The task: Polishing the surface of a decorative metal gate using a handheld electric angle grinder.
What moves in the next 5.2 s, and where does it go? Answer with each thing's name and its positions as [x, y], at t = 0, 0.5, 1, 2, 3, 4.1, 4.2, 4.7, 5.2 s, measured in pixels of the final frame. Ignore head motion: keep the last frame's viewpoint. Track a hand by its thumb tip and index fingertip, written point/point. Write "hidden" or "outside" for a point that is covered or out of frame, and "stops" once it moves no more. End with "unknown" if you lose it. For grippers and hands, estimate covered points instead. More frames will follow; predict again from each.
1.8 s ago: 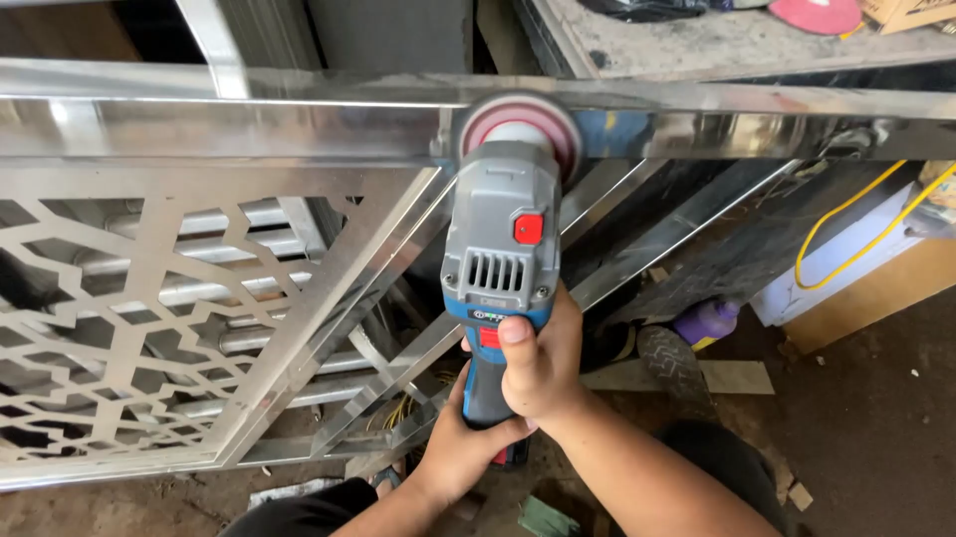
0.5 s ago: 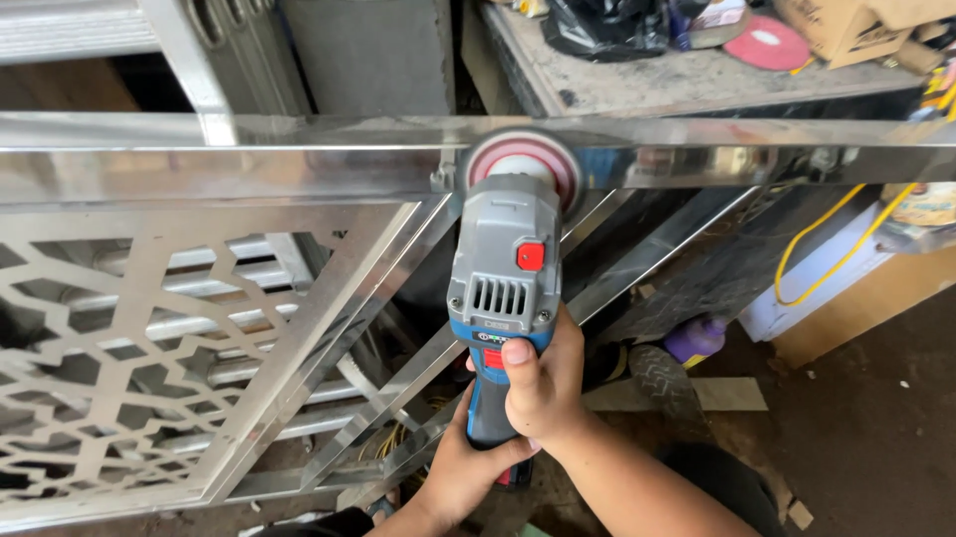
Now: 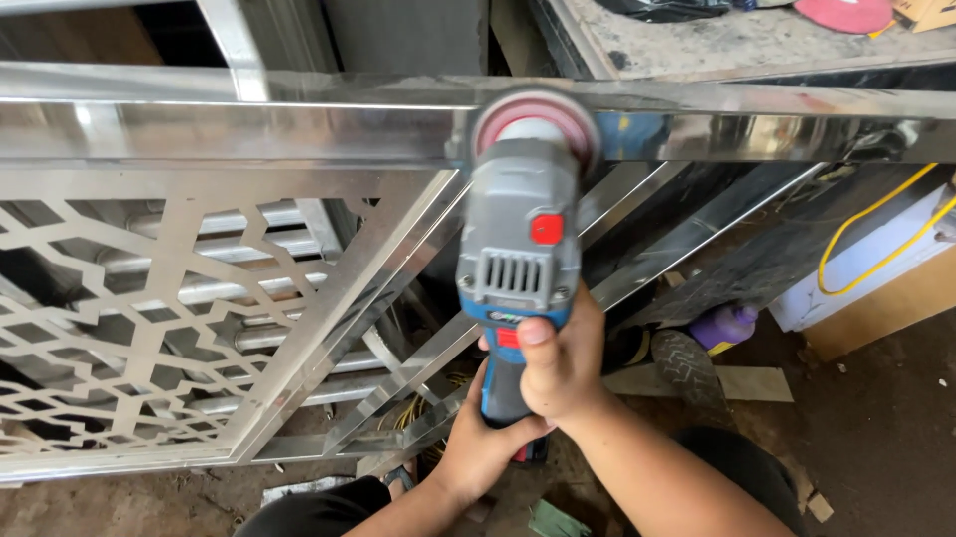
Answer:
blue and grey angle grinder: [514, 274] [618, 274] [608, 273] [610, 269] [505, 289] [543, 280] [529, 282] [600, 275] [639, 272]
left hand: [548, 423]/[508, 356] [600, 407]/[580, 345] [594, 384]/[578, 336] [594, 381]/[578, 332] [540, 387]/[527, 374] [566, 380]/[544, 347] [558, 382]/[537, 363] [594, 383]/[580, 344] [617, 390]/[594, 357]
right hand: [525, 325]/[502, 288] [620, 330]/[558, 327] [603, 322]/[548, 321] [618, 322]/[559, 312] [528, 340]/[509, 283] [565, 331]/[525, 304] [555, 335]/[519, 291] [611, 331]/[573, 287] [649, 330]/[597, 295]

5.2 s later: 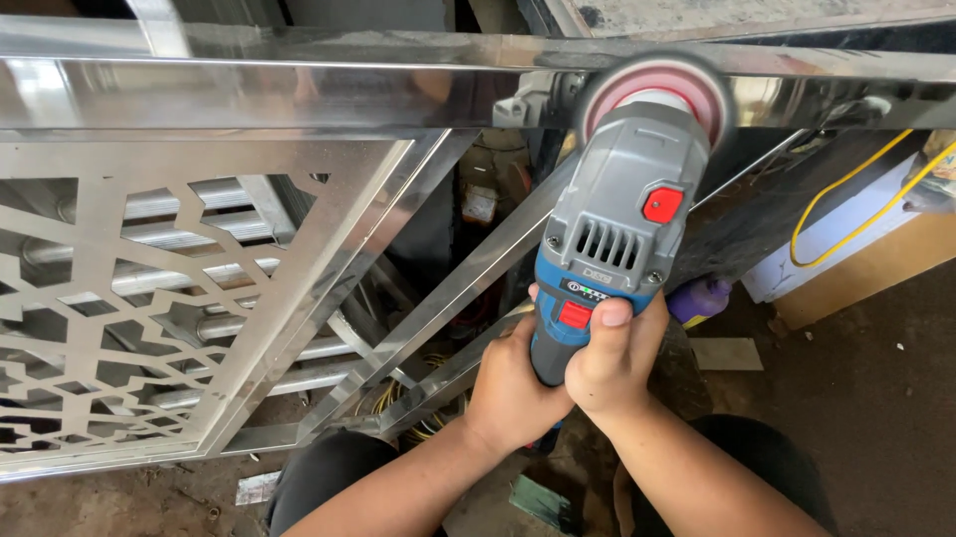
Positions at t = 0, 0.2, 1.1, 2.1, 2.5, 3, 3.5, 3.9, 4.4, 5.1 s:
blue and grey angle grinder: [606, 246] [596, 247] [526, 253] [461, 258] [460, 253] [613, 215] [681, 202] [583, 211] [500, 227] [655, 205]
left hand: [585, 369]/[563, 335] [580, 369]/[558, 341] [552, 371]/[532, 348] [516, 369]/[501, 355] [511, 369]/[489, 353] [568, 359]/[536, 321] [621, 353]/[590, 329] [589, 358]/[572, 330] [542, 352]/[525, 327] [635, 339]/[610, 314]
right hand: [611, 309]/[561, 272] [598, 307]/[558, 276] [542, 316]/[513, 273] [476, 320]/[471, 247] [473, 318]/[467, 252] [580, 286]/[531, 265] [656, 270]/[597, 250] [592, 277]/[551, 248] [514, 294]/[498, 234] [640, 269]/[626, 200]

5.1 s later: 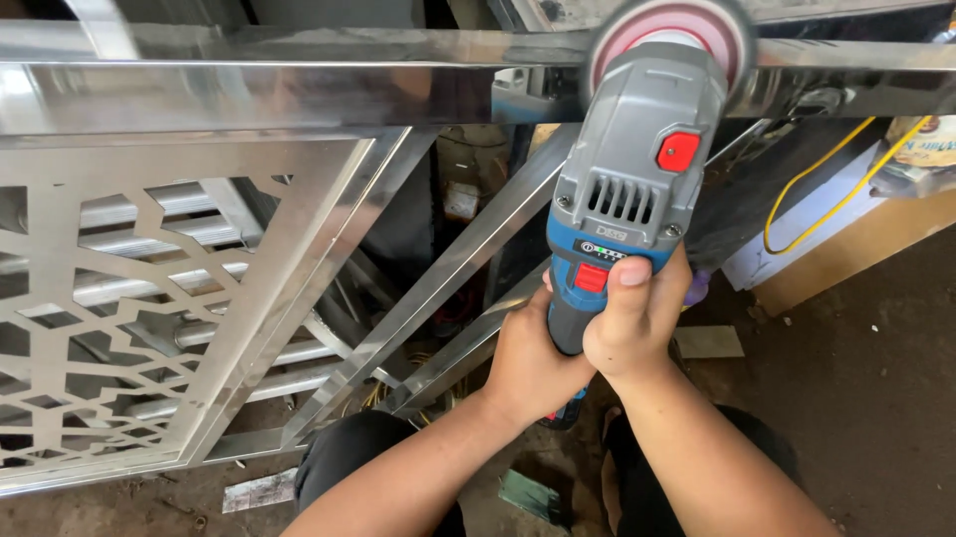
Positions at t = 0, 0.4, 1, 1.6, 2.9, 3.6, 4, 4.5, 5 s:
blue and grey angle grinder: [621, 201] [548, 206] [464, 218] [621, 204] [302, 246] [420, 223] [473, 214] [390, 217] [303, 214]
left hand: [608, 334]/[584, 311] [570, 336]/[547, 317] [522, 343]/[500, 326] [605, 338]/[572, 316] [389, 372]/[376, 359] [444, 363]/[422, 350] [480, 355]/[459, 342] [436, 353]/[417, 345] [385, 354]/[367, 359]
right hand: [604, 266]/[591, 197] [553, 270]/[535, 200] [475, 283]/[463, 209] [530, 280]/[511, 234] [263, 331]/[292, 244] [340, 304]/[359, 225] [386, 290]/[403, 217] [362, 286]/[383, 208] [279, 288]/[307, 188]

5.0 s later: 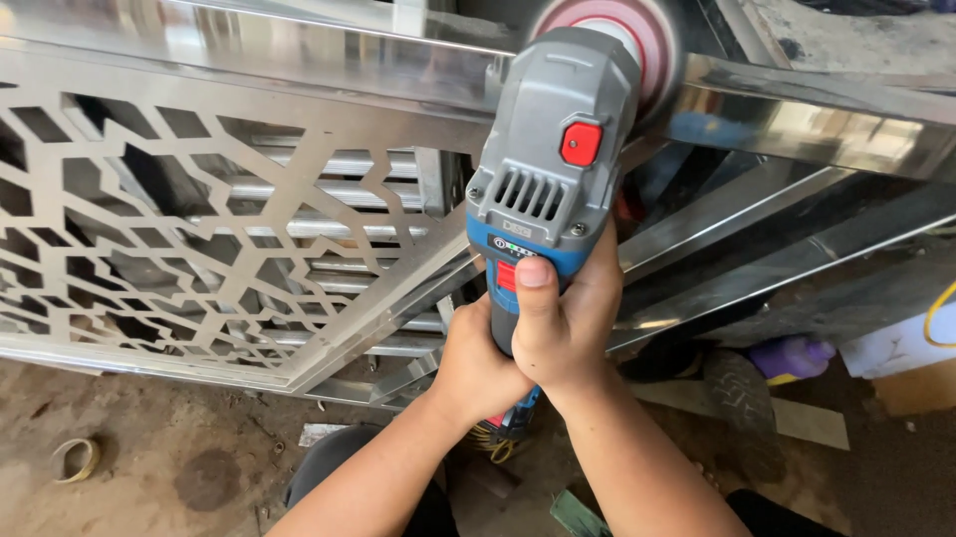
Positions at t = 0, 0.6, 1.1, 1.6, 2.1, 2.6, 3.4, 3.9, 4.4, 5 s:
blue and grey angle grinder: [527, 195] [454, 193] [570, 209] [595, 221] [466, 194] [536, 217] [574, 223] [487, 210] [474, 202] [649, 226]
left hand: [542, 339]/[524, 339] [509, 326]/[494, 338] [561, 343]/[537, 333] [579, 347]/[557, 332] [520, 331]/[508, 334] [546, 349]/[529, 343] [570, 356]/[552, 348] [533, 349]/[522, 355] [527, 344]/[518, 352] [594, 372]/[572, 356]
right hand: [534, 254]/[558, 174] [466, 250]/[495, 179] [567, 265]/[580, 200] [578, 271]/[582, 210] [484, 249]/[503, 187] [543, 271]/[555, 207] [568, 280]/[582, 218] [500, 266]/[517, 207] [491, 256]/[510, 202] [576, 280]/[576, 223]

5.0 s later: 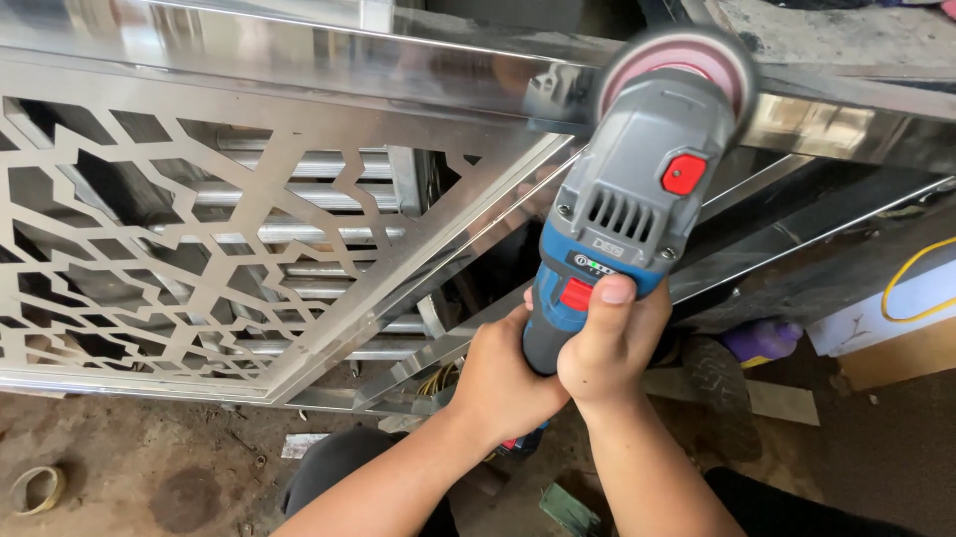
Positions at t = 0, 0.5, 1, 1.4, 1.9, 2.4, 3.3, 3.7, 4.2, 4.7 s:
blue and grey angle grinder: [623, 216] [543, 205] [442, 188] [456, 192] [615, 203] [624, 202] [434, 175] [504, 186] [636, 204] [601, 224]
left hand: [576, 364]/[554, 349] [554, 348]/[539, 345] [501, 337]/[490, 346] [509, 338]/[497, 342] [584, 352]/[558, 338] [595, 350]/[567, 340] [505, 328]/[492, 331] [527, 336]/[509, 337] [593, 356]/[567, 345] [573, 363]/[551, 351]
right hand: [554, 272]/[552, 216] [549, 264]/[547, 208] [457, 246]/[469, 195] [474, 252]/[489, 193] [569, 265]/[563, 212] [583, 264]/[581, 206] [455, 237]/[471, 179] [514, 239]/[522, 178] [591, 280]/[585, 221] [571, 284]/[572, 222]

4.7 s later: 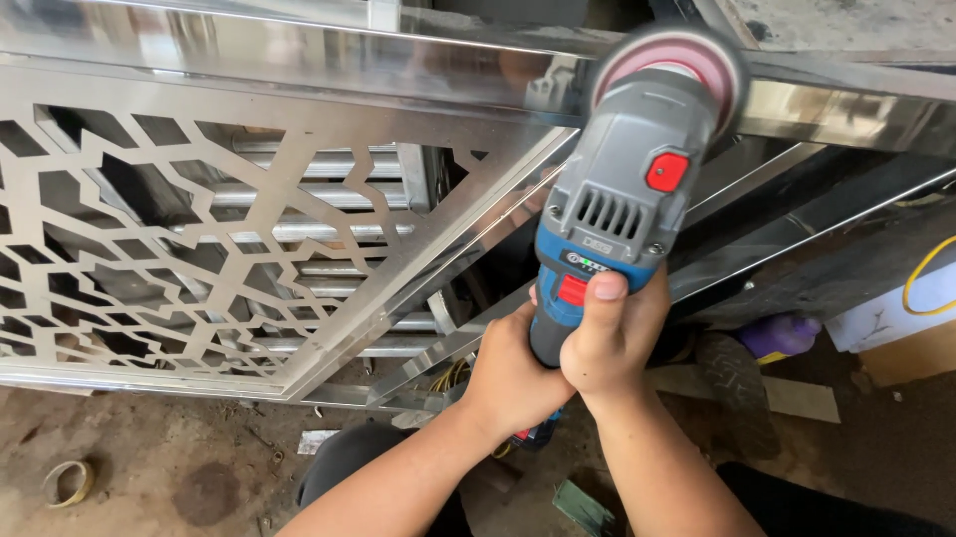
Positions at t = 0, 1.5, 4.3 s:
blue and grey angle grinder: [608, 215] [573, 219] hidden
left hand: [582, 355]/[560, 343] [571, 358]/[555, 347] outside/[569, 516]

